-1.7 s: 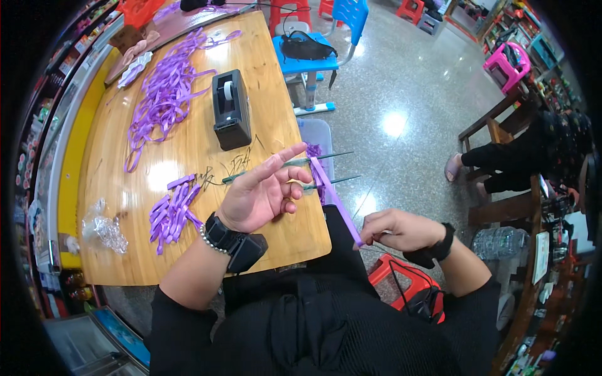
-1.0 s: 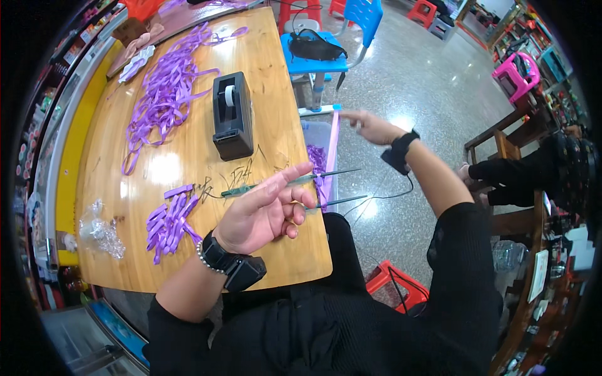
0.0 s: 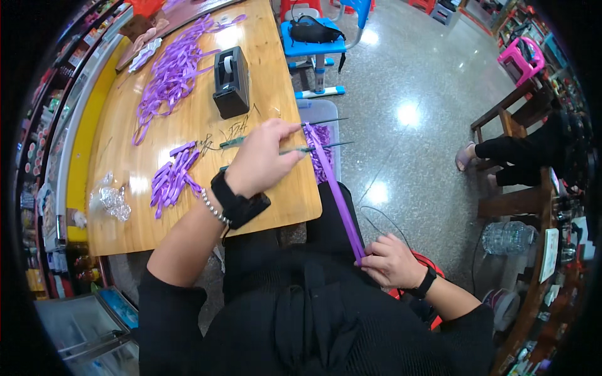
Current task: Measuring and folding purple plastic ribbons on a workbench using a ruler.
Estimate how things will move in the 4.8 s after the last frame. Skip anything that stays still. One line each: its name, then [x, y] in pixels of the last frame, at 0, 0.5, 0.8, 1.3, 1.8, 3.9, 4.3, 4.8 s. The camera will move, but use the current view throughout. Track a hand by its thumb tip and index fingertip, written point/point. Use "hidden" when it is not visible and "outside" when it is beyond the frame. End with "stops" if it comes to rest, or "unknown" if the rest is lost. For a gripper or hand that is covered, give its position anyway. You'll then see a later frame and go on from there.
purple ribbon: [334, 188] [343, 202] [342, 201] [345, 201] [345, 204] [320, 149] [319, 125] [317, 111]
left hand: [301, 153]/[300, 130] [310, 147]/[303, 120] [307, 138]/[302, 119] [310, 120]/[308, 117] [317, 119]/[317, 114] [308, 168]/[323, 150] [312, 177]/[328, 154] [312, 173]/[328, 151]
right hand: [368, 270]/[364, 265] [372, 288]/[379, 281] [372, 286]/[376, 281] [370, 288]/[373, 283] [364, 293]/[364, 287] [319, 145]/[314, 145] [312, 96]/[302, 98] [304, 69]/[294, 71]

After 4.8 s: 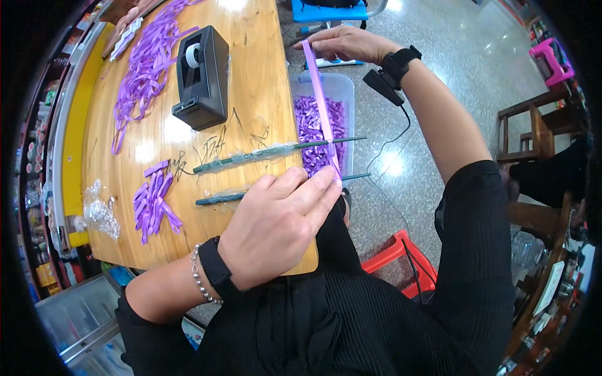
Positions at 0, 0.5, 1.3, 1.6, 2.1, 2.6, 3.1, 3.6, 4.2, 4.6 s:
purple ribbon: [324, 113] [320, 93] [355, 202] [344, 218] [341, 207] [333, 171] [329, 142] [330, 141] [337, 163] [332, 162]
left hand: [309, 216]/[333, 185] [312, 214]/[333, 186] [303, 208]/[319, 185] [301, 207]/[317, 182] [302, 206]/[325, 180] [307, 202]/[329, 178] [310, 211]/[330, 187] [309, 211]/[328, 186] [317, 214]/[325, 193] [314, 182]/[327, 170]
right hand: [311, 47]/[298, 48] [309, 3]/[295, 6] [397, 284]/[356, 251] [360, 287]/[338, 269] [352, 269]/[337, 254] [342, 218]/[330, 206] [332, 116]/[315, 107] [351, 121]/[323, 109] [352, 209]/[330, 177] [330, 214]/[327, 181]

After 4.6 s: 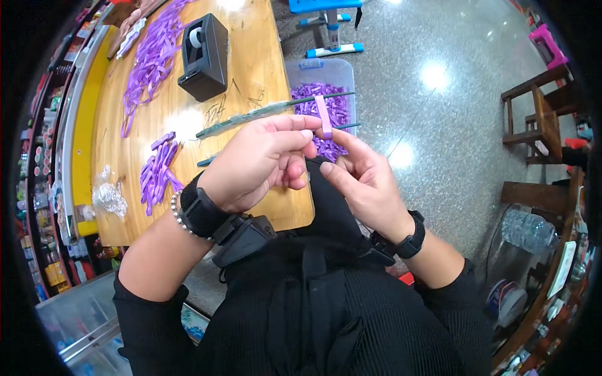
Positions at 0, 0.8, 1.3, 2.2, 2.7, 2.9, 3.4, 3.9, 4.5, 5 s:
piece of clear tape: hidden hidden hidden hidden hidden hidden hidden hidden [199, 45] [199, 83]
left hand: [306, 131]/[320, 125] [314, 130]/[328, 122] [311, 138]/[326, 125] [318, 152]/[337, 138] [324, 162]/[340, 135] [328, 164]/[345, 136] [335, 175]/[351, 140] [342, 190]/[361, 146] [339, 195]/[359, 140] [350, 194]/[366, 185]
right hand: [325, 166]/[321, 136] [326, 178]/[324, 133] [351, 177]/[339, 164] [344, 127]/[332, 122] [335, 118]/[329, 122] [340, 115]/[333, 122] [353, 42]/[344, 48] [217, 55]/[231, 59] [202, 47]/[209, 53] [196, 87]/[207, 96]

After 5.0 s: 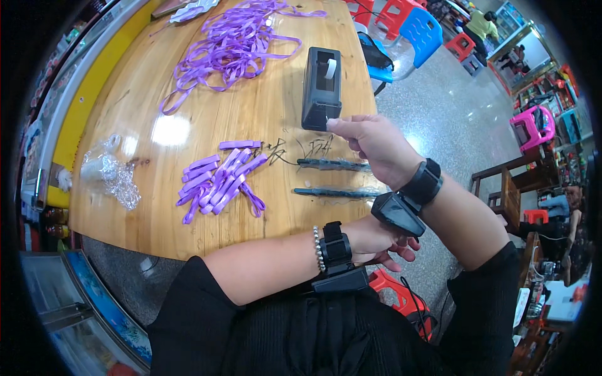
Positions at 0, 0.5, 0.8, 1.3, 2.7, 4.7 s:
piece of clear tape: [328, 115] [331, 133] [360, 138] [433, 178] [406, 180] [406, 185]
left hand: [410, 242]/[417, 237] [410, 245]/[412, 213] [404, 240]/[400, 217] [406, 243]/[404, 202] [402, 246]/[397, 206] [405, 240]/[397, 203]
right hand: [328, 118]/[326, 130] [333, 127]/[335, 134] [367, 137]/[366, 136] [436, 179]/[433, 176] [409, 185]/[407, 184] [405, 184]/[406, 179]

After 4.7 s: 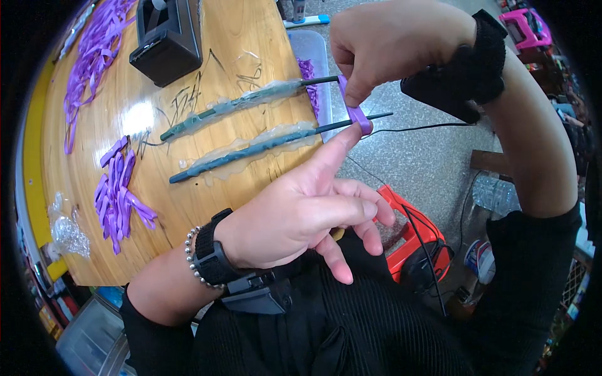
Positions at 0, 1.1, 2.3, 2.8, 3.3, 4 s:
left hand: [364, 209]/[354, 132] [366, 201]/[362, 128] [370, 205]/[362, 132] [376, 209]/[362, 138] [363, 208]/[352, 131] [364, 216]/[346, 134]
right hand: [347, 103]/[353, 92] [351, 92]/[357, 64] [352, 85]/[335, 86] [349, 84]/[341, 74] [397, 68]/[384, 67] [371, 87]/[347, 99]

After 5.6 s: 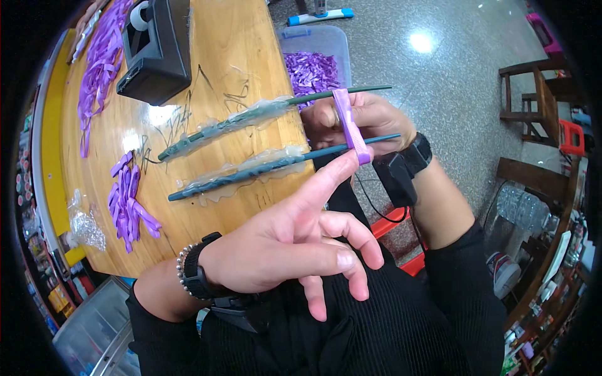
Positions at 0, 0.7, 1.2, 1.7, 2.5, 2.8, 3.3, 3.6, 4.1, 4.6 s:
purple ribbon: [351, 126] [350, 126] [351, 126] [352, 126] [351, 127] [352, 124] [352, 122] [353, 121] [357, 116] [362, 116]
left hand: [350, 258]/[350, 158] [349, 260]/[350, 156] [348, 260]/[351, 156] [349, 259]/[349, 157] [351, 254]/[349, 157] [353, 252]/[355, 156] [351, 242]/[352, 155] [350, 235]/[353, 153] [356, 244]/[382, 205] [358, 242]/[385, 199]
right hand: [340, 114]/[314, 122] [344, 112]/[321, 121] [339, 116]/[314, 124] [341, 129]/[322, 134] [342, 110]/[338, 129] [356, 101]/[322, 116] [339, 115]/[329, 121] [342, 113]/[334, 121] [354, 83]/[337, 102] [350, 90]/[341, 99]

